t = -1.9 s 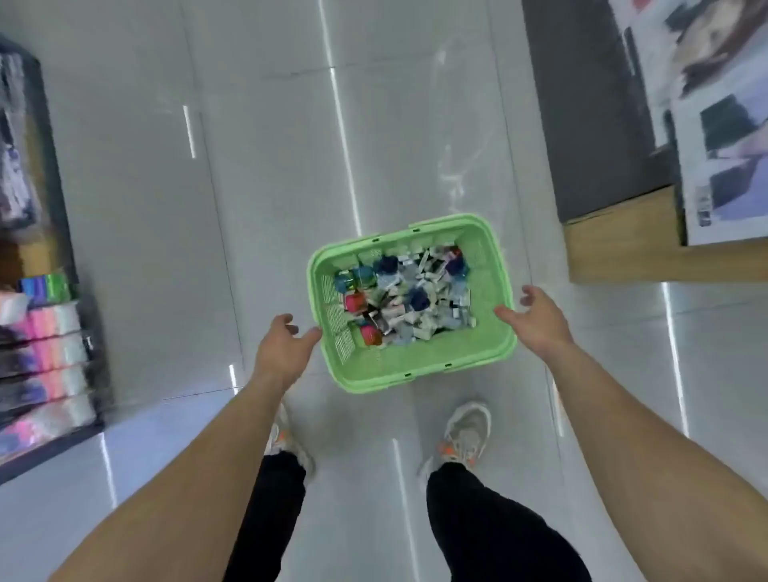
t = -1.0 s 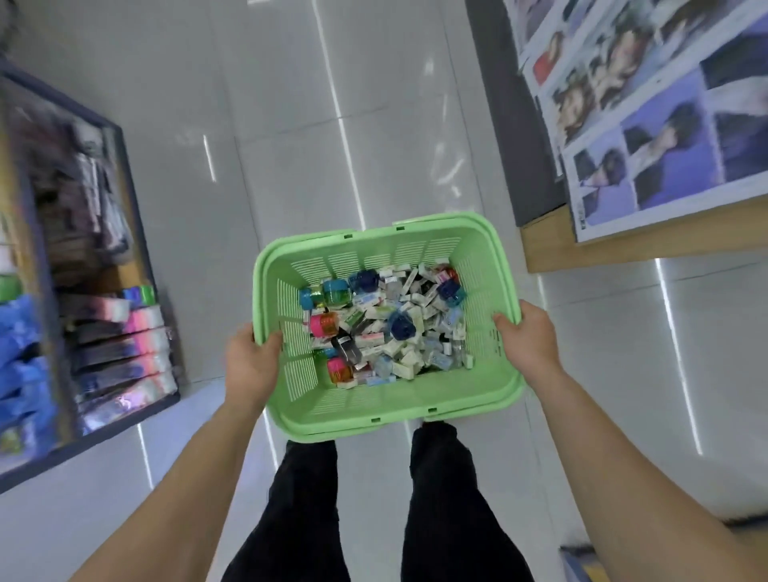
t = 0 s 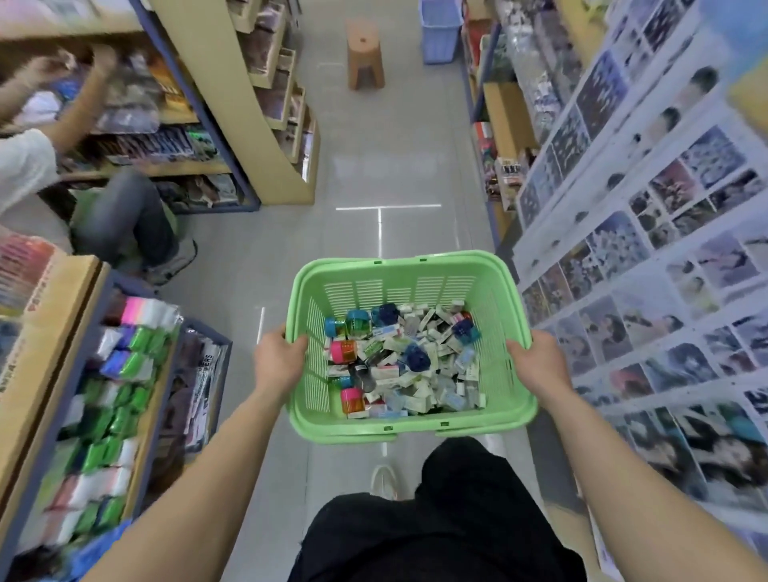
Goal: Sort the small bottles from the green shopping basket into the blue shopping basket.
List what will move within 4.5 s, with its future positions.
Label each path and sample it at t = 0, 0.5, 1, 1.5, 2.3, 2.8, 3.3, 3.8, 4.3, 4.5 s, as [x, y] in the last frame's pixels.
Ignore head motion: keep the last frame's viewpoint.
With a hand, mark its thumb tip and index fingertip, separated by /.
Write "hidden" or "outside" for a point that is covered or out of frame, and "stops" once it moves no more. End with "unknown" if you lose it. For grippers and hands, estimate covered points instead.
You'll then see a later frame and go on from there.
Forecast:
green shopping basket: [410, 348] [425, 152] [409, 45] outside outside outside outside outside outside [435, 2]
left hand: [304, 334]/[306, 333] [341, 141]/[343, 141] [345, 42]/[346, 43] outside outside outside outside outside outside outside
right hand: [511, 340]/[507, 344] [500, 151]/[496, 154] [470, 37]/[469, 38] outside outside outside outside outside outside [433, 11]/[431, 11]

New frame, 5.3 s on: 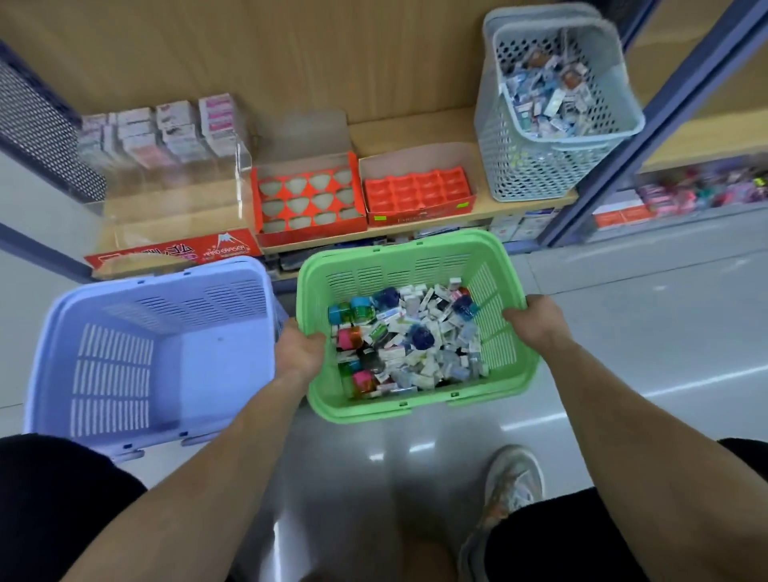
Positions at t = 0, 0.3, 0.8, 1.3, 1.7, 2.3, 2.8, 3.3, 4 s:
orange bottle with pink cap: [348, 340] [361, 345] [376, 351] [387, 356] [391, 360] [344, 289] [192, 363] [212, 351] [236, 337]
dark blue bottle: [420, 337] [420, 337] [421, 330] [446, 310] [444, 322] [394, 258] [208, 346] [218, 364] [218, 364]
left hand: [318, 335]/[312, 327] [355, 333]/[345, 305] [367, 356]/[364, 324] [387, 373]/[391, 344] [394, 377]/[395, 349] [357, 305]/[353, 274] [197, 373]/[187, 353] [226, 325]/[229, 316] [374, 329]/[362, 295]
right hand: [509, 317]/[513, 319] [452, 301]/[457, 277] [412, 343]/[424, 326] [443, 322]/[445, 301] [440, 341]/[440, 314] [373, 275]/[386, 257] [214, 369]/[212, 341] [254, 332]/[252, 311] [383, 319]/[382, 291]

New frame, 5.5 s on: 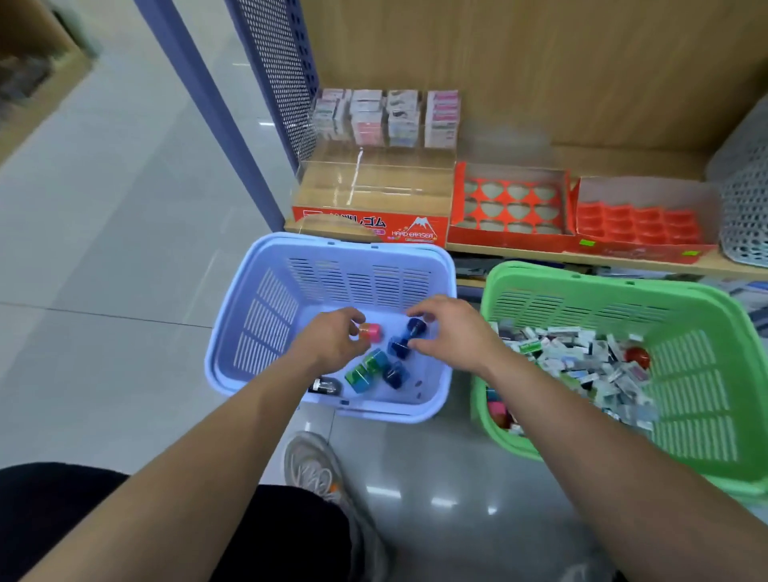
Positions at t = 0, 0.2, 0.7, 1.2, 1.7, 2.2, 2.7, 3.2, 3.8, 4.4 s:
black bottle: hidden hidden hidden [572, 352] [540, 374] [548, 373] [543, 373] hidden hidden hidden
left hand: [371, 340]/[363, 320] [422, 322]/[423, 312] [515, 341]/[513, 333] [517, 337]/[511, 335] [517, 335]/[509, 339] stops
right hand: [410, 346]/[409, 315] [503, 315]/[508, 297] [551, 386]/[545, 369] [533, 387]/[529, 366] [501, 400]/[488, 390] [501, 427]/[482, 378] [493, 427]/[479, 372] [493, 426]/[475, 371] [497, 430]/[476, 391] [491, 427]/[478, 400]

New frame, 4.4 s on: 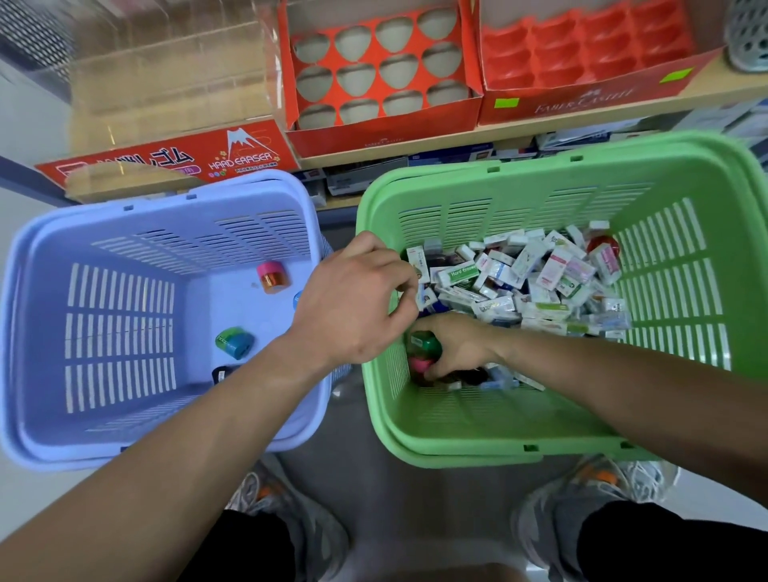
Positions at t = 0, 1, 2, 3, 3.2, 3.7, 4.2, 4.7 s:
orange bottle with pink cap: [419, 365] hidden [474, 341] [484, 287] [287, 270] [277, 364] stops
green bottle with teal cap: [422, 344] [542, 300] [544, 294] [555, 239] [383, 249] [298, 325] stops
black bottle: hidden [664, 386] [664, 386] [526, 315] [316, 291] [274, 298] [250, 302] [250, 302]
left hand: [411, 288]/[405, 293] [452, 363]/[443, 328] [496, 359]/[499, 341] [553, 329]/[547, 290] [315, 304]/[302, 280] [228, 334]/[222, 299] [390, 284]/[389, 242] [388, 278]/[393, 253]
right hand: [428, 383]/[412, 350] [533, 331]/[534, 300] [541, 333]/[548, 311] [577, 225]/[571, 204] [329, 271]/[354, 232] [238, 339]/[232, 294] [423, 300]/[426, 267] [436, 317]/[437, 283]

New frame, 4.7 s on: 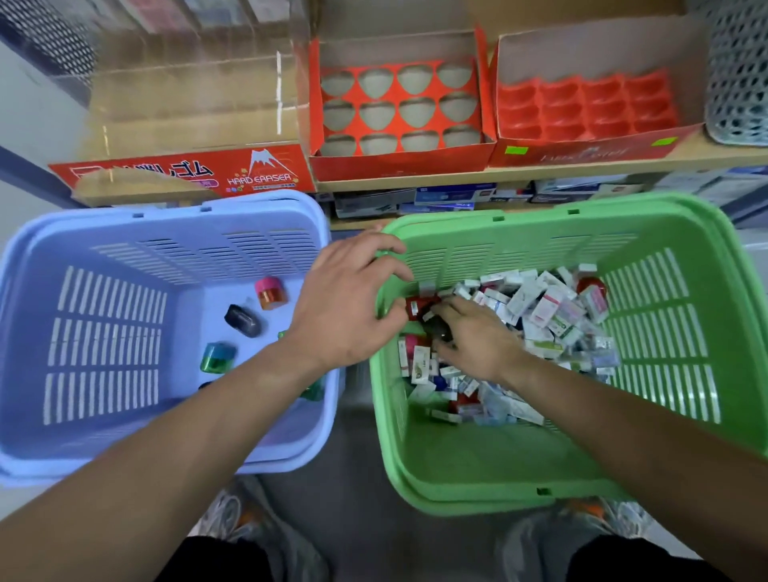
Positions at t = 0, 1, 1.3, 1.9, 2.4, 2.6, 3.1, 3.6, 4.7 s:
orange bottle with pink cap: [414, 344] [444, 339] [551, 304] [527, 309] [530, 298] [544, 262] [262, 305] [265, 333] [265, 333]
green bottle with teal cap: hidden hidden [452, 314] [445, 325] [461, 300] [485, 277] [224, 324] hidden [216, 350]
red bottle: [420, 307] [420, 307] [429, 312] [440, 318] [451, 294] [470, 262] [198, 309] [245, 379] [245, 379]
left hand: [398, 302]/[403, 279] [401, 304]/[403, 282] [487, 330]/[485, 293] [489, 339]/[449, 308] [510, 321]/[475, 286] [549, 320]/[516, 255] [197, 390]/[176, 321] [221, 342]/[217, 314] [527, 354]/[544, 300]
right hand: [434, 344]/[435, 310] [436, 359]/[439, 329] [541, 326]/[550, 290] [522, 323]/[536, 296] [527, 315]/[543, 291] [543, 283]/[562, 254] [220, 364]/[218, 308] [240, 345]/[239, 304] [574, 315]/[588, 279]

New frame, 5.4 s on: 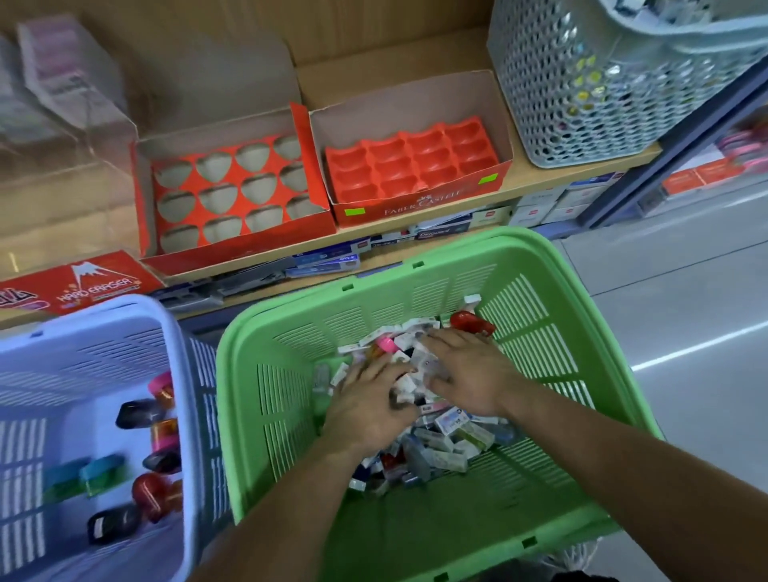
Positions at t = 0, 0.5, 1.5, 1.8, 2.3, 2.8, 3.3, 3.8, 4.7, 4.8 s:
orange bottle with pink cap: [383, 347] [388, 354] [398, 358] [403, 360] [388, 331] [40, 460] [107, 426] [156, 401] stops
black bottle: hidden [433, 347] [455, 341] [451, 345] [447, 331] [49, 501] hidden hidden hidden hidden
red bottle: [472, 323] hidden hidden hidden hidden [175, 382] [196, 382] stops
left hand: [418, 401]/[412, 360] [400, 366]/[381, 343] [416, 369]/[390, 349] [418, 361]/[391, 350] [414, 351]/[397, 318] outside [61, 502]/[69, 472] [300, 449]/[302, 399] [282, 407]/[289, 399] [279, 409]/[287, 402]
right hand: [424, 376]/[420, 330] [431, 357]/[437, 332] [446, 346]/[453, 333] [439, 353]/[446, 333] [434, 349]/[425, 319] [45, 520]/[35, 447] [98, 499]/[88, 458] [401, 417]/[393, 380] [339, 472]/[314, 430] [353, 468]/[324, 425]

